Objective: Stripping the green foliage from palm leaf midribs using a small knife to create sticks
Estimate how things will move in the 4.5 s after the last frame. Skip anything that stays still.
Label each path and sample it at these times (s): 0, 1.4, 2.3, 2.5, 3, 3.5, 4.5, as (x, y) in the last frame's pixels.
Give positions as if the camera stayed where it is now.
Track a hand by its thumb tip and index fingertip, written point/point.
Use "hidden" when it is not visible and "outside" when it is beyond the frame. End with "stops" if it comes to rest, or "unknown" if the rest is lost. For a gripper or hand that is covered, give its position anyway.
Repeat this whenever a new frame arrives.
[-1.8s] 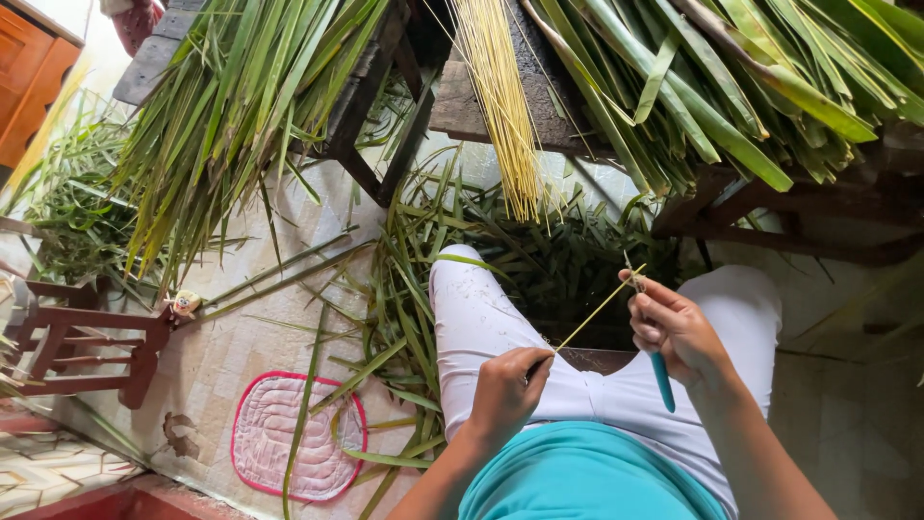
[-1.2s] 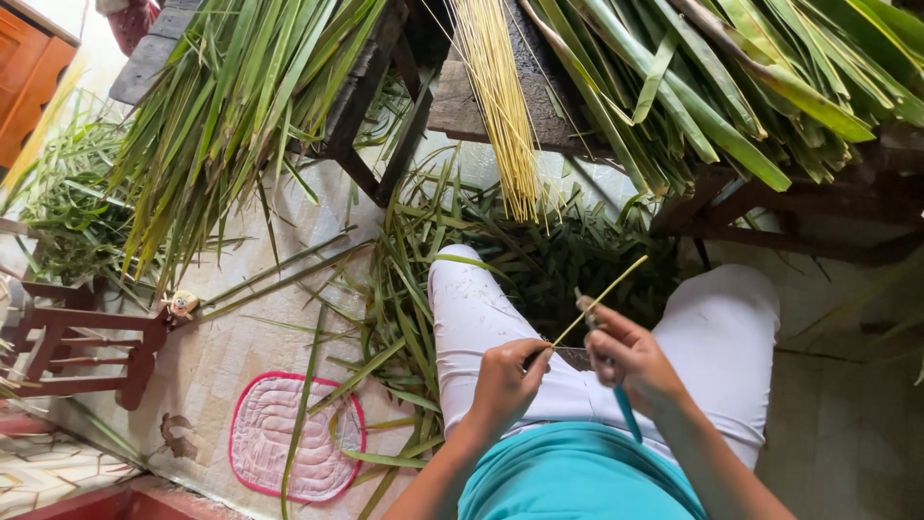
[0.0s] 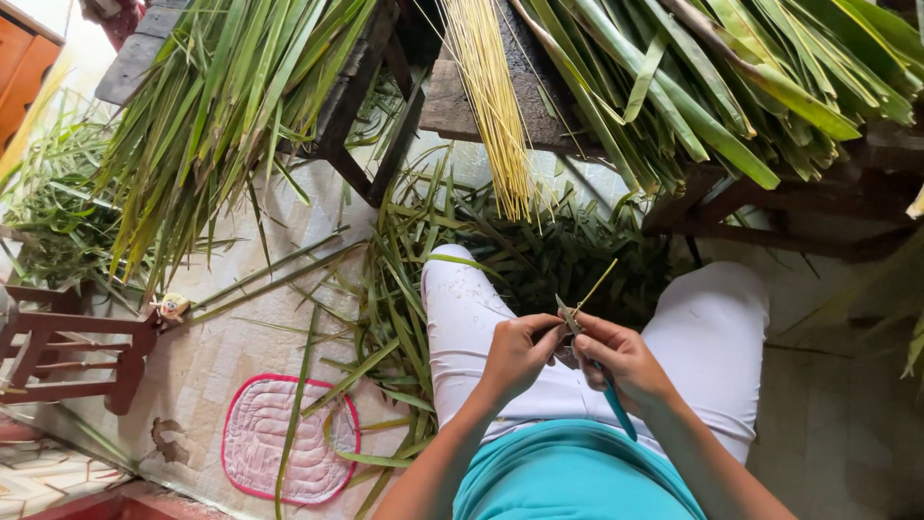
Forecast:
small knife with teal handle: (598, 370) (603, 365) (663, 334) (605, 373) (661, 337) (637, 348) (628, 343)
thin yellow palm midrib stick: (556, 326) (541, 336) (506, 346) (516, 336) (493, 288) (533, 165) hidden
left hand: (563, 333)/(571, 330) (548, 335)/(551, 333) (517, 348)/(523, 336) (540, 337)/(553, 317) (544, 300)/(546, 303) (551, 206)/(552, 202) (602, 125)/(618, 96)
right hand: (581, 337)/(571, 308) (589, 327)/(575, 303) (660, 294)/(641, 268) (590, 343)/(578, 303) (658, 299)/(649, 267) (628, 315)/(617, 292) (619, 310)/(609, 288)

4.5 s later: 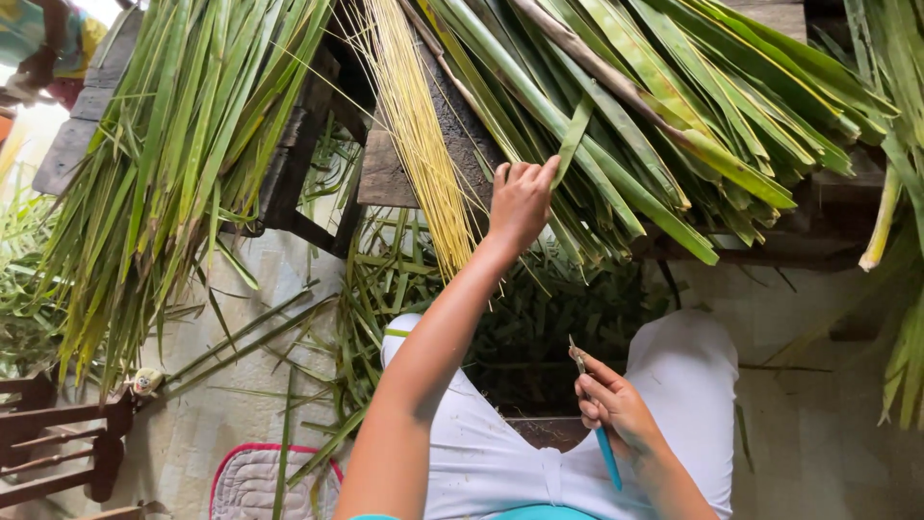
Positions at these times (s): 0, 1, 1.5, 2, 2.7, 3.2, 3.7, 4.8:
small knife with teal handle: (595, 415) (601, 352) (586, 359) (584, 358) (586, 362) (589, 365) (591, 370) (563, 395)
long green palm leaflet: hidden hidden hidden hidden hidden (505, 182) (502, 170) (474, 190)
left hand: (543, 183)/(555, 153) (542, 229)/(562, 208) (552, 295)/(550, 259) (548, 297)/(533, 266) (541, 298)/(551, 269) (549, 260)/(535, 233) (536, 227)/(543, 222) (492, 328)/(504, 333)
right hand: (581, 379)/(571, 351) (605, 313)/(604, 294) (582, 322)/(584, 302) (579, 321)/(579, 302) (580, 324)/(580, 305) (585, 329)/(584, 309) (587, 333)/(585, 312) (544, 367)/(533, 332)

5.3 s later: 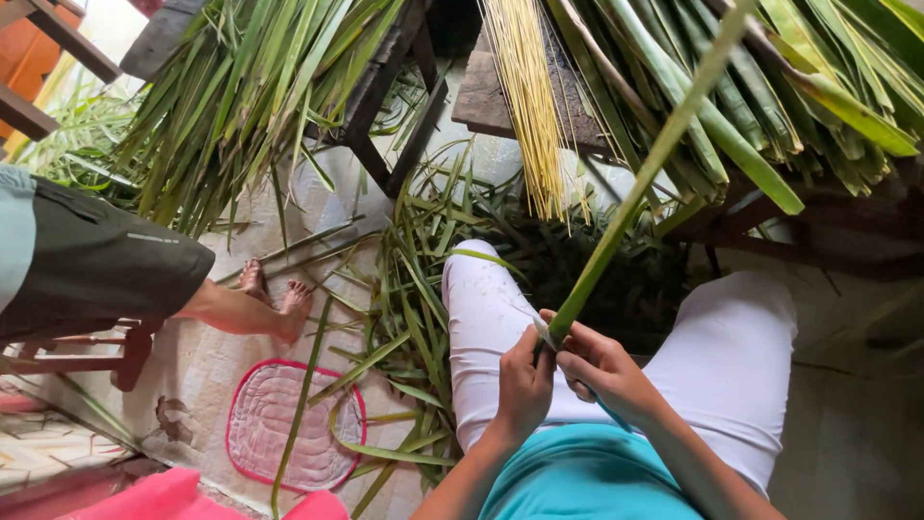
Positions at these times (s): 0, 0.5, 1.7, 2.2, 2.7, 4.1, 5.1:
small knife with teal handle: (582, 378) (591, 388) (601, 370) (639, 361) (625, 374) (642, 361) (628, 371)
long green palm leaflet: (653, 162) (734, 187) (729, 176) (707, 194) (688, 216) (683, 234) (649, 259)
left hand: (555, 346)/(558, 345) (566, 355)/(583, 354) (576, 355)/(580, 363) (569, 374)/(569, 379) (560, 362)/(587, 336) (541, 368)/(553, 355) (584, 352)/(596, 331)
right hand: (559, 361)/(543, 314) (577, 374)/(559, 332) (588, 368)/(581, 329) (632, 339)/(621, 302) (613, 339)/(615, 304) (637, 320)/(644, 286) (619, 333)/(628, 296)

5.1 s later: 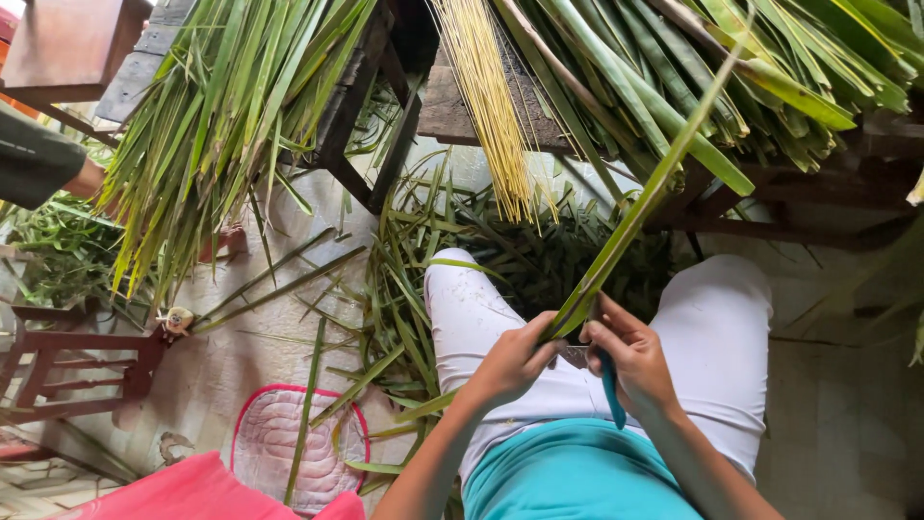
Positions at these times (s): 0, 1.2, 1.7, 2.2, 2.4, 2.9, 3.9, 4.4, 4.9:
small knife with teal handle: (605, 361) (622, 342) (636, 331) (736, 293) (654, 320) (597, 326) (682, 284) (596, 370) (595, 371)
long green palm leaflet: (614, 250) (595, 309) (581, 323) (497, 305) (535, 306) (559, 297) (553, 304) (580, 289) (589, 301)
left hand: (559, 346)/(570, 325) (544, 369)/(557, 340) (547, 369)/(558, 358) (506, 318)/(519, 325) (538, 317)/(549, 324) (555, 320)/(555, 341) (527, 324)/(532, 333) (557, 315)/(570, 307) (559, 318)/(569, 305)
right hand: (592, 325)/(599, 288) (616, 308)/(622, 271) (633, 297)/(638, 262) (755, 259)/(767, 225) (646, 288)/(658, 249) (566, 321)/(576, 267) (666, 265)/(692, 219) (574, 344)/(574, 294) (577, 340)/(574, 293)

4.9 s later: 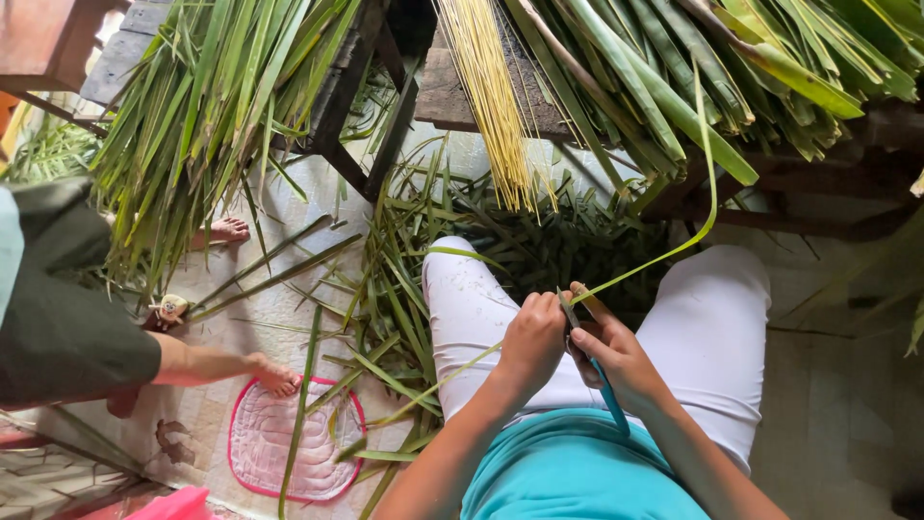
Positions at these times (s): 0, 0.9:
long green palm leaflet: (589, 293) (601, 277)

